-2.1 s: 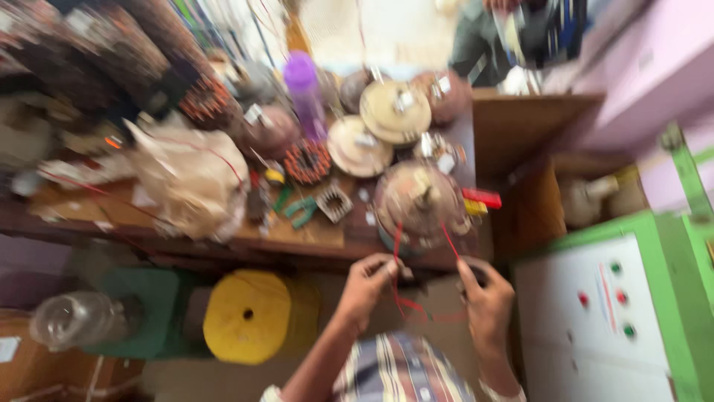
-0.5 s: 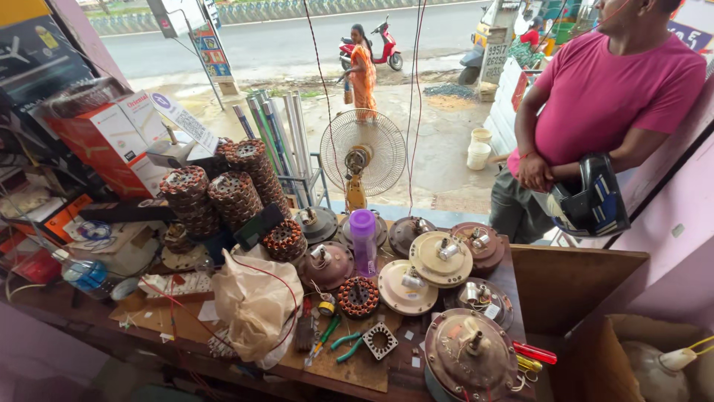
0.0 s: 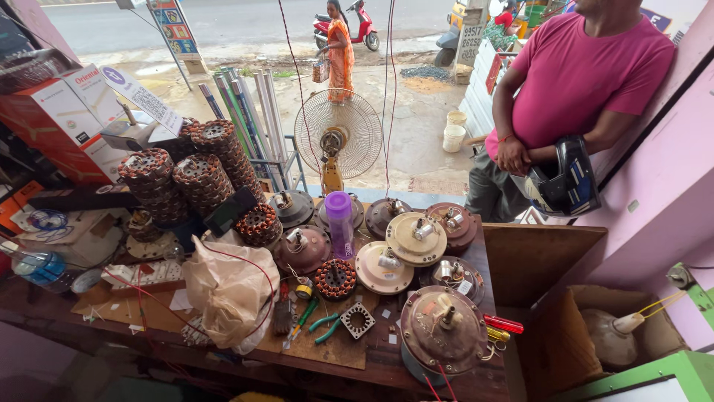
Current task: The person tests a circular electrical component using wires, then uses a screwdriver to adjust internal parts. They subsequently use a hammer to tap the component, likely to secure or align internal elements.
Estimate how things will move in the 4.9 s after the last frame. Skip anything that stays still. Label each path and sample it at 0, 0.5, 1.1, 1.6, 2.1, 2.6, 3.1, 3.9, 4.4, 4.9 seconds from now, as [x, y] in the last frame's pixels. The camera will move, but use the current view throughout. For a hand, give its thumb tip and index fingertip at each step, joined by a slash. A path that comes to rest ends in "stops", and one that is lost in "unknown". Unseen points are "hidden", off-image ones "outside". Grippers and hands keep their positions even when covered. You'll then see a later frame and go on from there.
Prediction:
red test lead wires: hidden outside outside outside [560, 393] outside outside outside outside outside

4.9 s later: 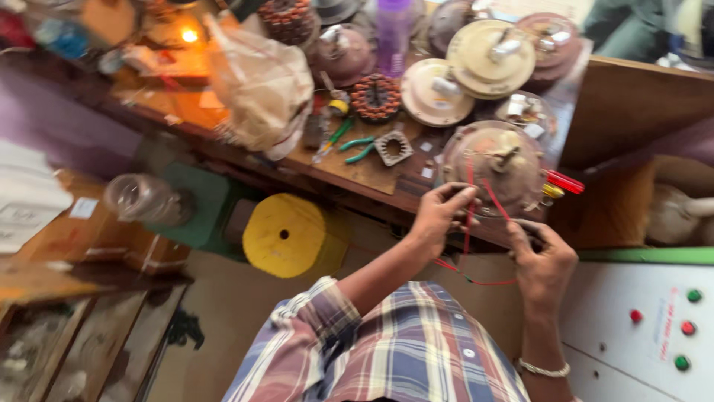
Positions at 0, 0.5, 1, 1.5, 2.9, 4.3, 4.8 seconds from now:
red test lead wires: [463, 275] [468, 271] [472, 263] [471, 257] [481, 264] [472, 282] [468, 270]
left hand: [469, 190]/[474, 191] [468, 188]/[473, 187] [466, 187]/[469, 187] [464, 187]/[468, 186] [488, 188]/[493, 186] [464, 221]/[465, 219] [470, 190]/[472, 190]
right hand: [510, 224]/[514, 221] [519, 224]/[521, 222] [521, 214]/[524, 211] [549, 206]/[550, 204] [570, 221]/[567, 222] [559, 290]/[553, 286] [539, 268]/[544, 258]

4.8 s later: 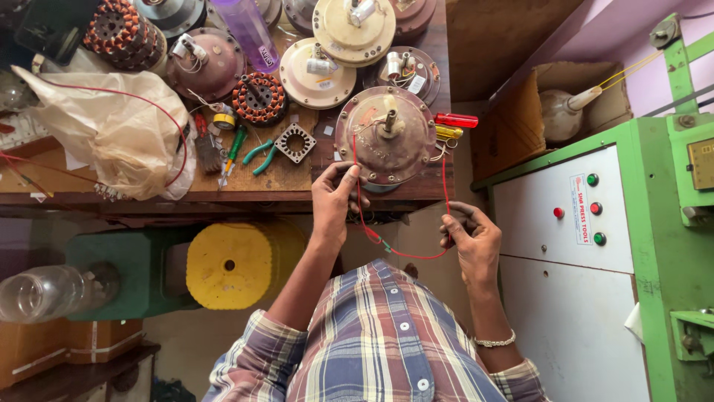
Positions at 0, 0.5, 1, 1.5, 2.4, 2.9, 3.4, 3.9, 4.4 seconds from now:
red test lead wires: [384, 245] [394, 239] [392, 231] [385, 236] [378, 242] [394, 237] [377, 233] [379, 233] [383, 232]
right hand: [443, 216]/[446, 205] [419, 177]/[424, 169] [418, 176]/[422, 171] [416, 175]/[420, 170] [413, 176]/[416, 169] [432, 173]/[434, 169] [417, 156]/[421, 152] stops

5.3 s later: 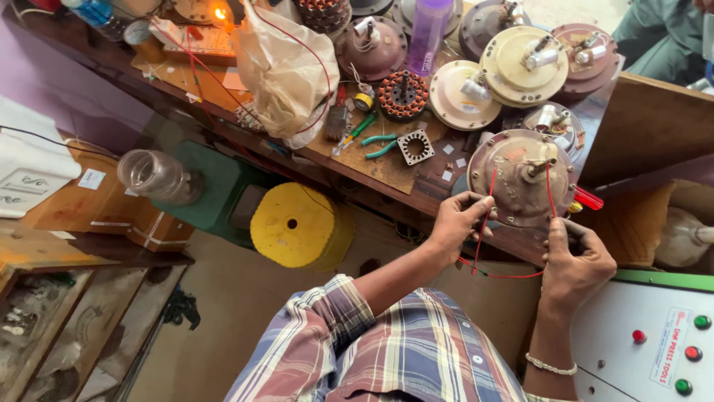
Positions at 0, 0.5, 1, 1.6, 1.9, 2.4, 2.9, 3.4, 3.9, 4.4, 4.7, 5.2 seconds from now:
red test lead wires: [477, 271] [483, 269] [471, 275] [480, 277] [479, 279] [484, 280] [478, 275] [482, 275] [487, 275] [492, 286] [481, 286] [494, 262]
left hand: [488, 197]/[490, 204] [484, 195]/[486, 201] [479, 198]/[479, 204] [483, 200]/[484, 206] [486, 196]/[487, 203] [489, 198]/[490, 204] [485, 198]/[486, 203] [487, 198]/[487, 203] [486, 200]/[487, 205] [494, 224]/[496, 231] [495, 228]/[497, 235] [493, 265]/[500, 258]
right hand: [556, 218]/[559, 219] [556, 227]/[558, 227] [535, 234]/[541, 232] [551, 231]/[559, 230] [553, 228]/[556, 227] [557, 228]/[562, 228] [554, 227]/[556, 228] [558, 226]/[560, 227] [571, 229]/[571, 231] [560, 250]/[560, 250] [556, 248]/[555, 248] [515, 261]/[515, 254]

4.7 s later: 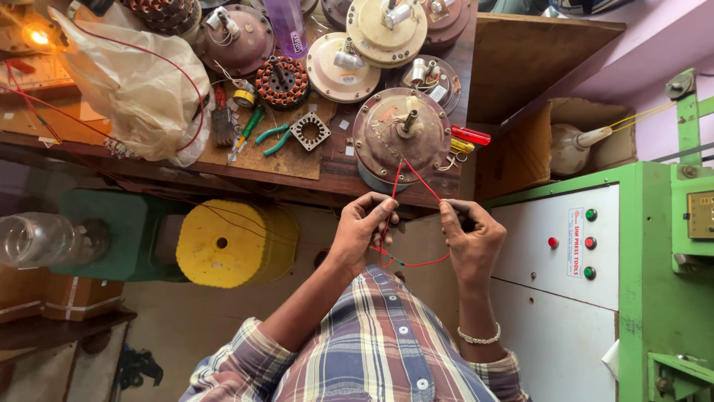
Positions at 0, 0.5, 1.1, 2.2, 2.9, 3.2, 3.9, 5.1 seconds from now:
red test lead wires: [394, 259] [393, 236] [222, 267] outside outside outside stops
clear plastic jar: [50, 240] [50, 240] [50, 240] [50, 240] [50, 240] [37, 226] outside outside
left hand: [389, 201]/[394, 206] [388, 240]/[394, 231] [156, 266]/[150, 246] outside outside [38, 261]/[7, 241] outside outside
right hand: [445, 204]/[445, 203] [411, 228]/[410, 221] [211, 274]/[210, 271] outside [6, 87]/outside [91, 159]/[79, 155] outside outside

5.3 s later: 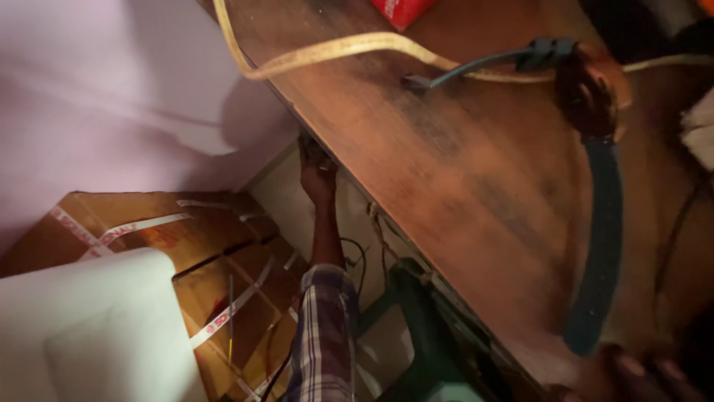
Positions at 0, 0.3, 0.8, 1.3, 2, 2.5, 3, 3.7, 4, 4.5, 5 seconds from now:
clear plastic jar: [318, 151] [337, 146] hidden hidden hidden hidden hidden hidden hidden hidden hidden
left hand: [333, 155]/[310, 138] [345, 164]/[308, 151] outside/[498, 371] outside outside outside outside outside outside outside outside
right hand: [570, 353]/[574, 307] outside/[572, 357] [579, 323]/[601, 302] outside outside outside outside unknown

